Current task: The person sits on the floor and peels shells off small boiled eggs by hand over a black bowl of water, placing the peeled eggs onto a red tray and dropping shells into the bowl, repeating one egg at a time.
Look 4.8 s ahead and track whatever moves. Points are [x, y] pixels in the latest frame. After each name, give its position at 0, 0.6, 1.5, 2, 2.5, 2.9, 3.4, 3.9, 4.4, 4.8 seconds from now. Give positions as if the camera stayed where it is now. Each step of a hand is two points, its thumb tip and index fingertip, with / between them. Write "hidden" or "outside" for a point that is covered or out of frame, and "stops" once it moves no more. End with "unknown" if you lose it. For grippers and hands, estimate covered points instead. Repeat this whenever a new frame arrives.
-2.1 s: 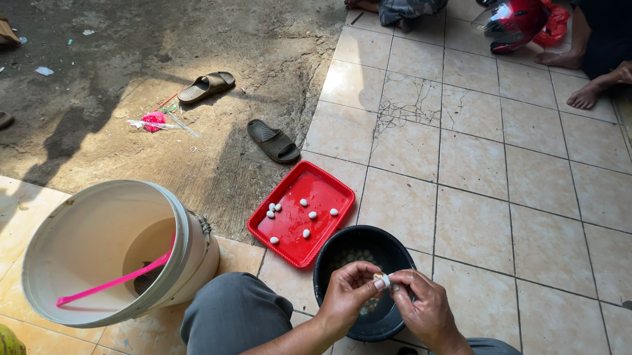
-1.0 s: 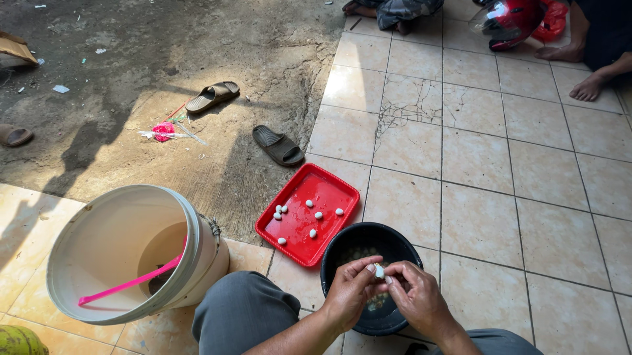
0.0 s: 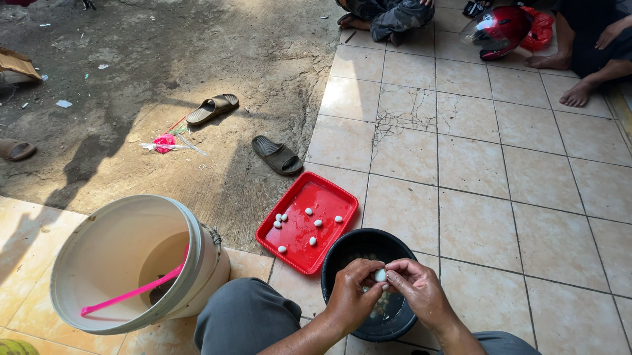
left hand: [384, 285]/[384, 268] [380, 286]/[383, 268] [384, 287]/[387, 268] [387, 282]/[390, 265] [382, 274]/[384, 267] [379, 272]/[380, 269] [377, 273]/[374, 268] [380, 279]/[374, 269] [381, 277]/[379, 271] [375, 272]/[379, 262]
right hand: [389, 272]/[384, 268] [386, 276]/[386, 264] [390, 273]/[387, 263] [392, 266]/[389, 259] [388, 275]/[382, 266] [384, 281]/[381, 272] [379, 282]/[379, 270] [386, 276]/[380, 272] [384, 272]/[383, 265] [391, 276]/[381, 268]

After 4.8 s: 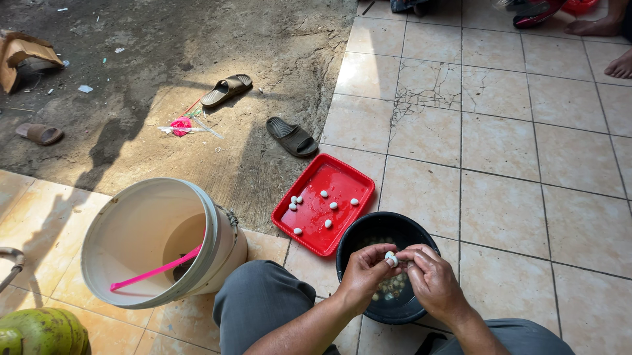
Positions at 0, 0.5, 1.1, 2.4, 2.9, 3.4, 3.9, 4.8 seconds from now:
small white boiled quail egg: [391, 258] [394, 263] [398, 263] hidden hidden [393, 270] [406, 248] [399, 236]
left hand: [393, 258]/[397, 248] [400, 265]/[397, 255] [402, 264]/[406, 253] [393, 280]/[389, 254] [397, 289]/[393, 275] [390, 270]/[384, 258] [408, 240]/[411, 237] [410, 231]/[406, 227]
right hand: [410, 262]/[400, 254] [408, 265]/[401, 258] [413, 267]/[411, 257] [367, 255]/[369, 248] [360, 268]/[364, 260] [376, 268]/[375, 261] [403, 247]/[399, 243] [408, 226]/[402, 225]

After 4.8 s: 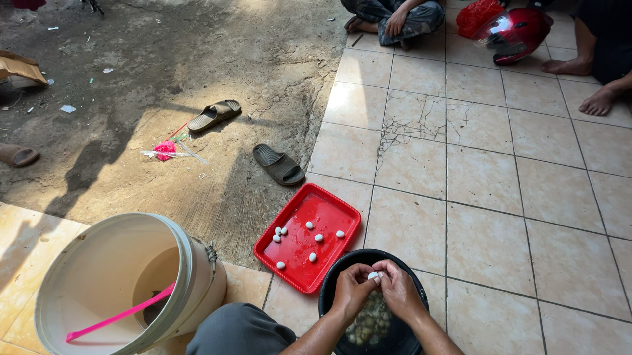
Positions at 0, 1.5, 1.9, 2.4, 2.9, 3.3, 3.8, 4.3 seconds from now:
small white boiled quail egg: [373, 276] [374, 307] [369, 287] [310, 239] [283, 224] stops
left hand: [381, 276]/[377, 272] [362, 329]/[362, 317] [358, 328]/[360, 318] [372, 322]/[371, 303] [355, 317]/[357, 303] [374, 307]/[372, 291] [390, 328]/[389, 313] [375, 338]/[375, 318]
right hand: [379, 271]/[374, 269] [366, 304]/[369, 302] [350, 286]/[356, 283] [303, 233]/[304, 219] [369, 285]/[367, 272] [361, 292]/[359, 280] [345, 324]/[342, 310] [327, 324]/[338, 307]

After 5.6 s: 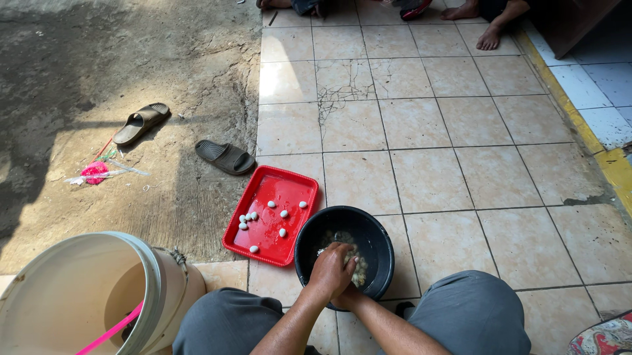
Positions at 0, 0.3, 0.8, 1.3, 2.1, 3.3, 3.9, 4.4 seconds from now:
speckled boiled quail egg: hidden hidden hidden hidden hidden [353, 225] [358, 230] [360, 236]
left hand: [355, 260]/[350, 248] [353, 255]/[348, 244] [347, 247]/[341, 237] [338, 257]/[336, 247] [348, 263]/[341, 256] [351, 230]/[349, 223] [358, 236]/[354, 225] [360, 242]/[358, 229]
right hand: [312, 284]/[308, 267] [313, 277]/[311, 260] [312, 285]/[303, 272] [333, 294]/[328, 292] [350, 271]/[348, 269] [359, 225]/[353, 221] [366, 224]/[361, 224] [366, 228]/[354, 234]

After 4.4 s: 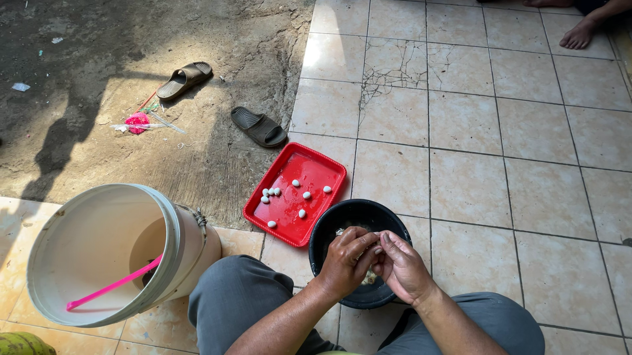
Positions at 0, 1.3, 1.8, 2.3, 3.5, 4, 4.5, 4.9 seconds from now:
speckled boiled quail egg: [378, 242] [375, 248] [368, 240] [375, 248] [373, 247] [378, 253] [378, 253] [383, 257]
left hand: [377, 249]/[378, 236] [375, 253]/[373, 242] [359, 239]/[367, 230] [374, 253]/[373, 242] [367, 245]/[376, 239] [373, 253]/[378, 246] [374, 252]/[377, 246] [378, 257]/[385, 249]
right hand: [386, 234]/[372, 238] [378, 247]/[380, 239] [389, 248]/[388, 241] [384, 253]/[383, 240] [400, 251]/[393, 246] [385, 255]/[385, 247] [387, 257]/[386, 245] [392, 251]/[393, 247]

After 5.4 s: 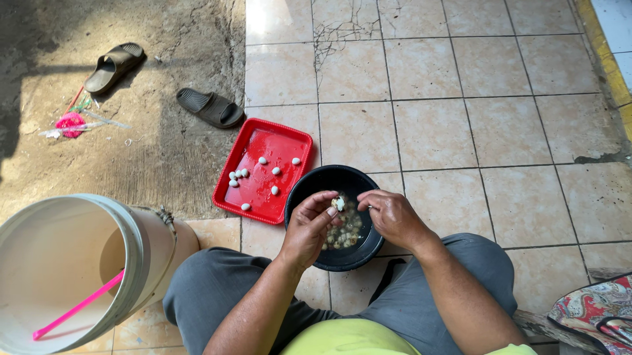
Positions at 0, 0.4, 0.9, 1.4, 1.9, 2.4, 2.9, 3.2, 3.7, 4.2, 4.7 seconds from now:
speckled boiled quail egg: [338, 204] [343, 209] [345, 211] [345, 212] [347, 214] [344, 212] [348, 215] [348, 214] [337, 211] [342, 217] [344, 217]
left hand: [333, 210]/[336, 197] [338, 213]/[339, 202] [343, 219]/[341, 208] [346, 221]/[342, 211] [346, 223]/[344, 213] [341, 217]/[341, 206] [349, 224]/[344, 214] [345, 221]/[344, 209] [337, 216]/[341, 201] [346, 223]/[345, 208] [346, 223]/[346, 209]
right hand: [371, 203]/[360, 201] [353, 208]/[347, 201] [352, 212]/[350, 204] [353, 211]/[349, 201] [353, 213]/[350, 201] [358, 210]/[355, 198] [354, 213]/[352, 202] [357, 212]/[356, 204] [368, 205]/[361, 203] [351, 217]/[349, 210] [354, 218]/[350, 207]

